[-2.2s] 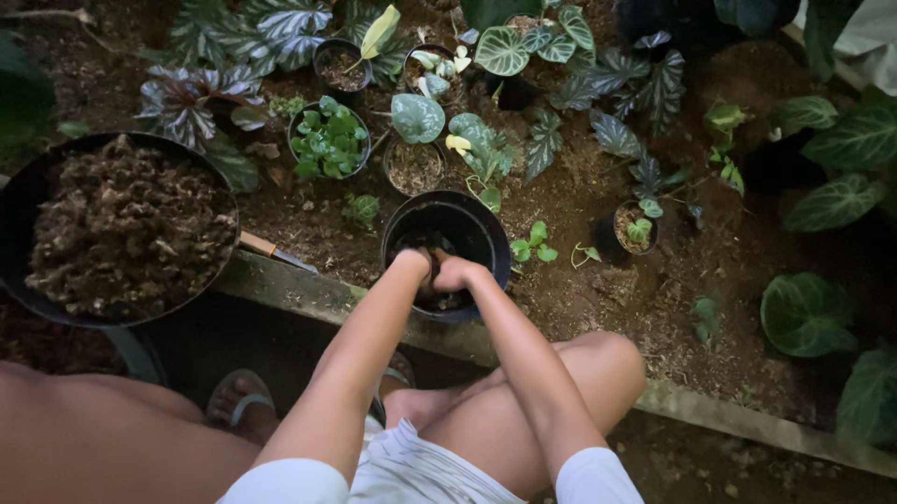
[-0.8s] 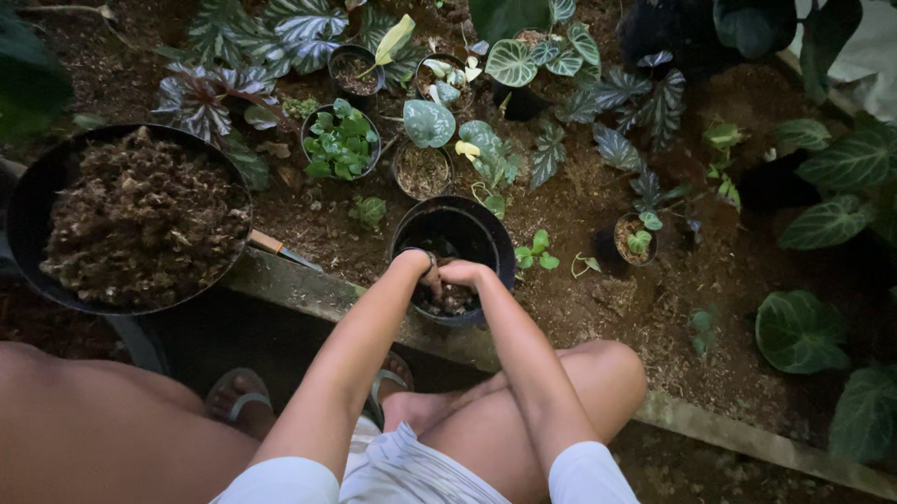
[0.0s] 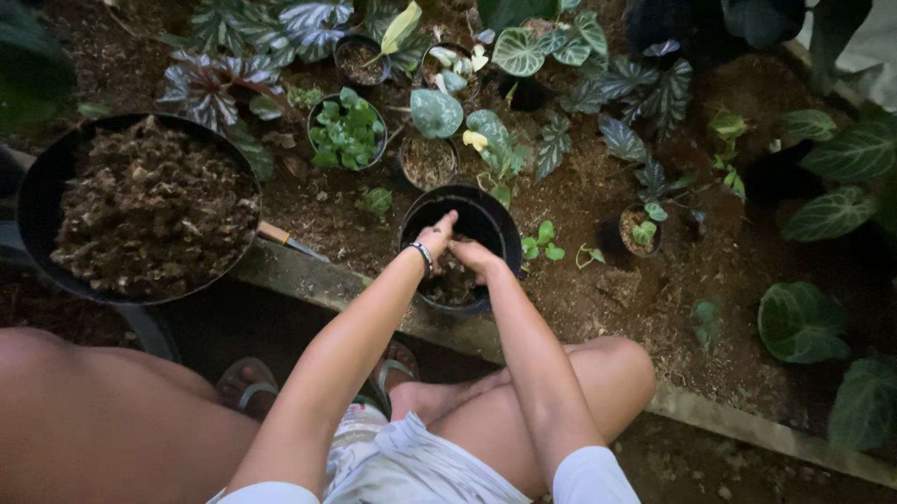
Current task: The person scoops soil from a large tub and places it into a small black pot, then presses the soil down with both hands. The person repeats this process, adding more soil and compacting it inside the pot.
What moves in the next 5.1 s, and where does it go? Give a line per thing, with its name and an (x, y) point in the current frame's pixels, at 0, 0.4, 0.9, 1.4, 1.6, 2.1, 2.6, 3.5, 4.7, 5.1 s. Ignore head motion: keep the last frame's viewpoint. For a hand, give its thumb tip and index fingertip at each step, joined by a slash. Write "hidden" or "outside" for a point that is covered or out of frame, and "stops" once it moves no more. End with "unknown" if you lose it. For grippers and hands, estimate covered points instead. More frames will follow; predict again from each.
clump of brown soil: (453, 274) (470, 235) (462, 236) (462, 244) (459, 246) (465, 245) (454, 243) hidden (452, 240) (453, 243)
left hand: (455, 214)/(445, 235) (454, 210)/(444, 224) (439, 211)/(456, 217) (438, 225)/(439, 224) (440, 221)/(443, 219) (434, 216)/(445, 222) (460, 216)/(438, 236) (442, 216)/(445, 231) (439, 210)/(447, 217) (440, 210)/(448, 217)
right hand: (446, 240)/(439, 242) (465, 233)/(463, 231) (480, 216)/(457, 221) (471, 228)/(449, 227) (460, 226)/(449, 230) (475, 227)/(469, 226) (468, 223)/(441, 234) (463, 228)/(449, 227) (466, 262)/(467, 227) (473, 247)/(474, 236)

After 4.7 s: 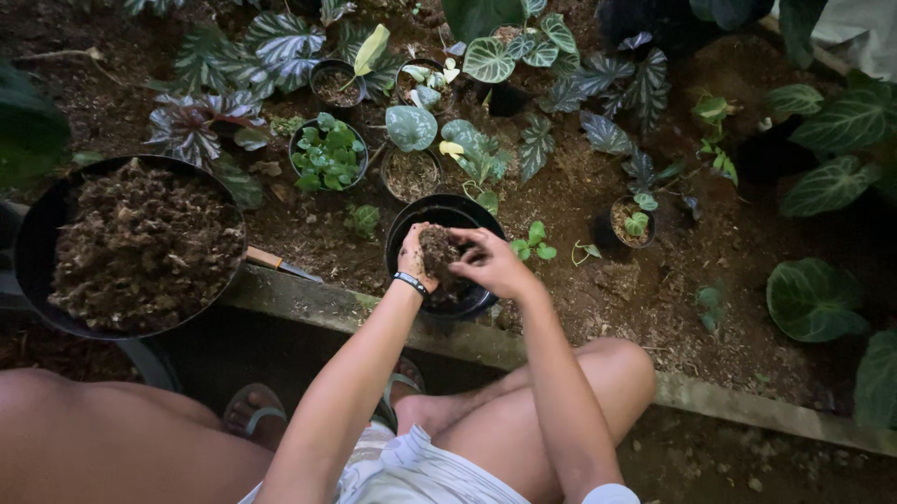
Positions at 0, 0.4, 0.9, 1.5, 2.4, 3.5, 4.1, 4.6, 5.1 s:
left hand: (423, 221)/(432, 227) (425, 221)/(433, 227) (421, 221)/(433, 228) (426, 222)/(437, 231) (431, 228)/(442, 241) (420, 225)/(458, 220) (418, 222)/(450, 213) (433, 221)/(442, 218) (434, 228)/(447, 233)
right hand: (453, 270)/(451, 235) (459, 253)/(459, 243) (467, 244)/(466, 237) (458, 258)/(454, 242) (441, 242)/(432, 250) (464, 259)/(454, 237) (473, 246)/(465, 223) (441, 237)/(439, 237) (449, 234)/(442, 245)

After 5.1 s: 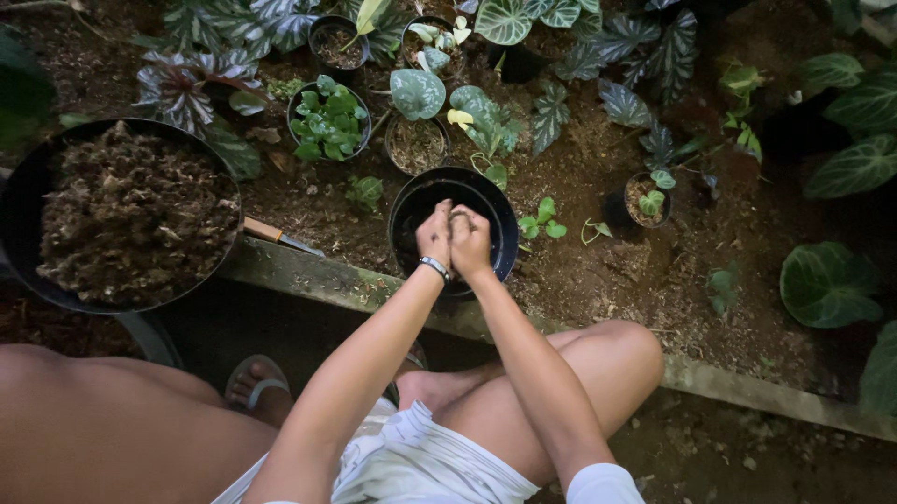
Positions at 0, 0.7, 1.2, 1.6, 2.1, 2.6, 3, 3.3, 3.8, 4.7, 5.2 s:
clump of brown soil: (454, 228) (445, 216) (438, 207) (452, 214) (457, 217) hidden hidden hidden hidden (420, 139) outside
left hand: (441, 203)/(454, 209) (452, 184)/(454, 199) (448, 191)/(430, 193) (446, 191)/(448, 209) (450, 190)/(451, 204) (452, 171)/(451, 186) (455, 181)/(466, 193) (453, 177)/(463, 195) (453, 177)/(464, 188) (408, 124)/(431, 139) (56, 172)/(13, 143)
right hand: (456, 212)/(448, 223) (458, 212)/(444, 205) (463, 204)/(451, 204) (471, 210)/(459, 210) (479, 209)/(465, 214) (457, 208)/(445, 207) (465, 203)/(456, 208) (469, 199)/(460, 197) (466, 199)/(469, 191) (417, 150)/(406, 146) (9, 203)/outside

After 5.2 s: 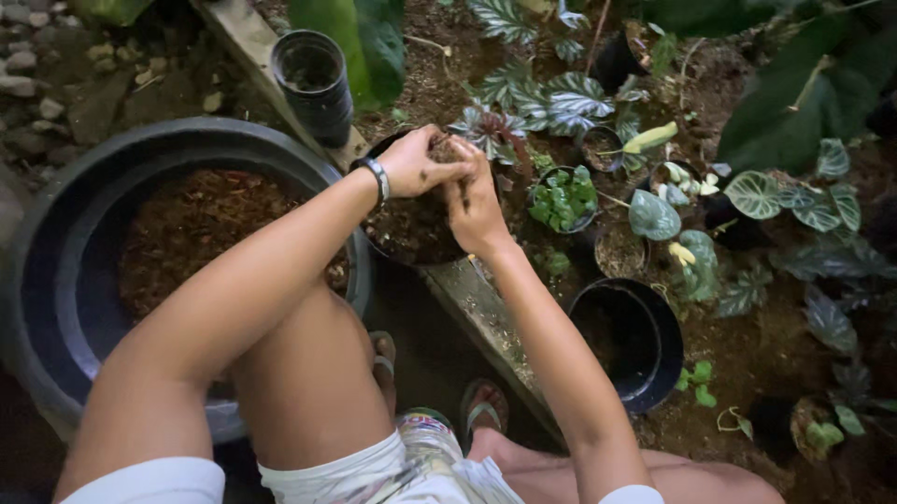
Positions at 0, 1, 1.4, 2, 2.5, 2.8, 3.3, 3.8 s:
left hand: (470, 171)/(445, 142) (520, 193)/(536, 164) (623, 330)/(642, 320) (587, 350)/(590, 342) (581, 347)/(585, 338) (579, 356)/(582, 349) (607, 346)/(609, 338) (617, 330)/(621, 325)
right hand: (447, 176)/(453, 143) (604, 319)/(613, 312) (573, 340)/(593, 320) (603, 371)/(615, 324) (623, 358)/(619, 344) (607, 372)/(603, 347) (643, 359)/(636, 345) (652, 347)/(657, 317)

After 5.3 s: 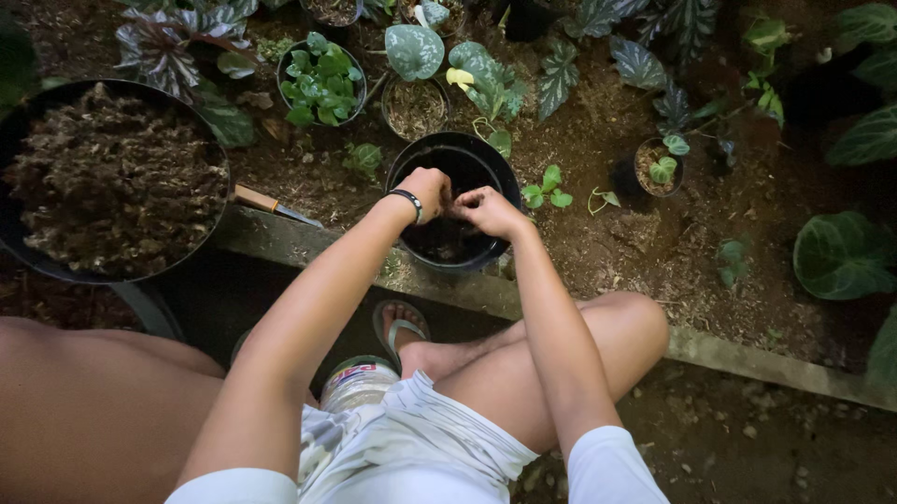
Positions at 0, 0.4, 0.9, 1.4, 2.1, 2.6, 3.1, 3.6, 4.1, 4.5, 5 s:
black plastic pot: (453, 200) (453, 200) (453, 200) (453, 200) (453, 200) (453, 200) (453, 200) (461, 203) (460, 223) (443, 239) (441, 240)
left hand: (439, 210)/(445, 201) (448, 199)/(452, 188) (449, 190)/(452, 178) (444, 205)/(443, 189) (428, 232)/(429, 218) (437, 210)/(443, 182) (447, 200)/(446, 190) (412, 169)/(409, 145) (409, 183)/(419, 159) (384, 198)/(395, 174) (383, 203)/(393, 178)
right hand: (454, 212)/(451, 210) (461, 193)/(460, 194) (473, 184)/(471, 181) (511, 159)/(512, 150) (435, 253)/(430, 219) (420, 239)/(415, 228) (432, 227)/(428, 219) (417, 243)/(421, 223) (435, 211)/(460, 182) (389, 246)/(388, 221) (392, 250)/(387, 223)

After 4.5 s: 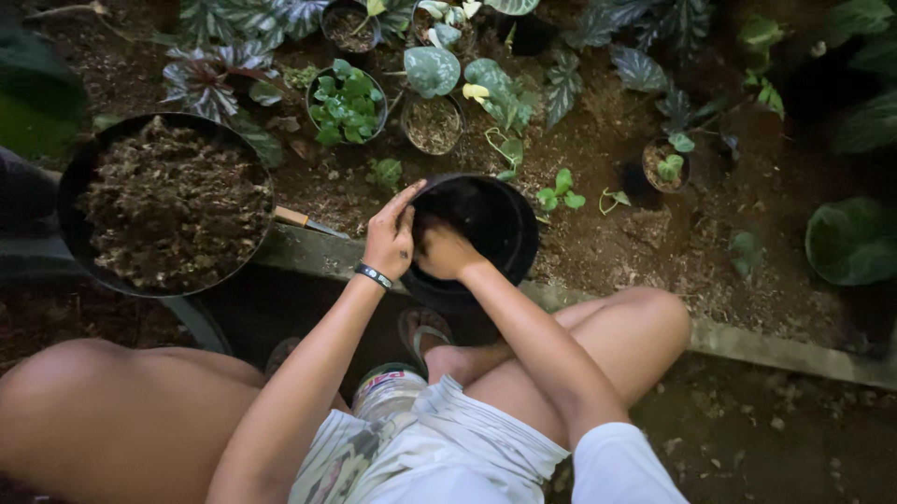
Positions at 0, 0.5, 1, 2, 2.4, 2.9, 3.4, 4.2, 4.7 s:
black plastic pot: (468, 242) (466, 243) (463, 241) (469, 236) (467, 236) (470, 240) (469, 241) (452, 218) (442, 208)
left hand: (411, 207)/(420, 183) (411, 212)/(419, 187) (403, 215)/(411, 189) (410, 222)/(413, 193) (407, 234)/(412, 205) (405, 235)/(409, 206) (406, 234)/(411, 205) (384, 220)/(377, 194) (378, 223)/(365, 201)
right hand: (416, 253)/(412, 229) (419, 257)/(412, 231) (426, 255)/(451, 220) (415, 253)/(415, 235) (411, 248)/(417, 245) (413, 249)/(429, 248) (412, 251)/(423, 251) (405, 251)/(423, 246) (411, 260)/(433, 249)

